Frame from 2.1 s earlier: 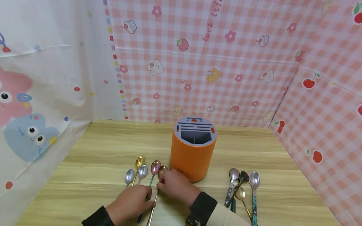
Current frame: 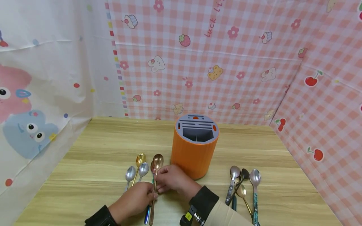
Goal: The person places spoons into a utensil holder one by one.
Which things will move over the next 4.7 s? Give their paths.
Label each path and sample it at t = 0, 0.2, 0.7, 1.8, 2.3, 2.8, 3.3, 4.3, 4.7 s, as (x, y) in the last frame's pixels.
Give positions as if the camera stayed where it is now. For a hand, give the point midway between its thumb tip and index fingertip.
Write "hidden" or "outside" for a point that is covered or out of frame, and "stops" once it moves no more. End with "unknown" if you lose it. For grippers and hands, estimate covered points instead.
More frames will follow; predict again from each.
rose-gold long spoon: (155, 186) (155, 183) (156, 176) (159, 169) (161, 162) (167, 151) (179, 138) (203, 116) (208, 108)
left hand: (157, 193) (157, 190) (158, 184) (162, 179) (164, 173) (170, 163) (180, 151) (202, 132) (206, 124)
right hand: (154, 175) (154, 172) (155, 163) (157, 155) (159, 148) (165, 138) (179, 125) (201, 103) (207, 96)

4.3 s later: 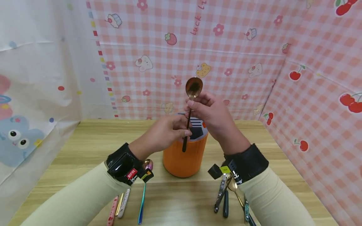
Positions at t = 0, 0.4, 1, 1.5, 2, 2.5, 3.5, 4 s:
rose-gold long spoon: (189, 114) (194, 106) (198, 106) (195, 119) (198, 122) (204, 119) stops
left hand: (190, 130) (194, 122) (197, 121) (192, 128) (188, 125) (184, 120) (162, 135) (154, 152)
right hand: (188, 102) (193, 94) (197, 96) (195, 109) (194, 105) (197, 95) (163, 125) (152, 143)

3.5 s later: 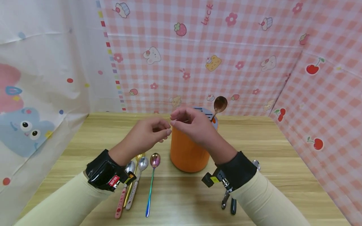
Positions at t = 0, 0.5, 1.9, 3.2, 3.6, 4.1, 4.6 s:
left hand: (170, 131) (162, 147) (155, 179) (152, 182) (152, 181) (153, 183) (152, 177)
right hand: (172, 120) (161, 138) (154, 167) (153, 169) stops

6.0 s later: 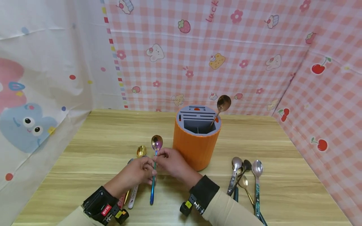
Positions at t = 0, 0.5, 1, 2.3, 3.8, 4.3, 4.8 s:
iridescent rainbow long spoon: (154, 169) (154, 164) (156, 156) (173, 138) (208, 99) (208, 101) (207, 111)
left hand: (156, 167) (156, 163) (158, 159) (175, 143) (208, 106) (207, 108) (205, 118)
right hand: (155, 156) (155, 150) (157, 145) (174, 129) (207, 91) (207, 95) (206, 105)

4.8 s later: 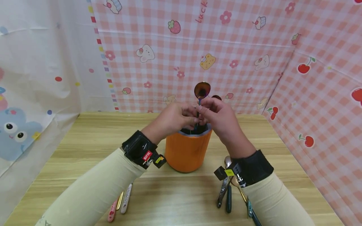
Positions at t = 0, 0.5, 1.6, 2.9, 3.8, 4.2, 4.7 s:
iridescent rainbow long spoon: (199, 112) (196, 116) (208, 116) stops
yellow-gold long spoon: (121, 197) (121, 197) (121, 197) (121, 197) (121, 178) stops
left hand: (196, 118) (191, 117) (168, 126) (136, 160) (129, 175) stops
right hand: (197, 106) (203, 101) (167, 124) (138, 160) (133, 173) stops

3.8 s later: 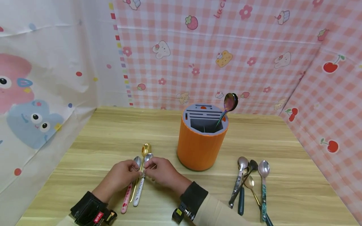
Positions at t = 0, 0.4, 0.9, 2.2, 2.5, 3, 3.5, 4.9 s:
yellow-gold long spoon: (139, 173) (140, 172) (141, 171) (147, 170) (149, 167) (152, 164) (152, 161) (180, 142)
left hand: (142, 170) (144, 170) (142, 169) (152, 172) (152, 171) (155, 171) (156, 170) (175, 153)
right hand: (146, 168) (145, 169) (146, 168) (150, 158) (153, 152) (152, 150) (154, 145) (174, 125)

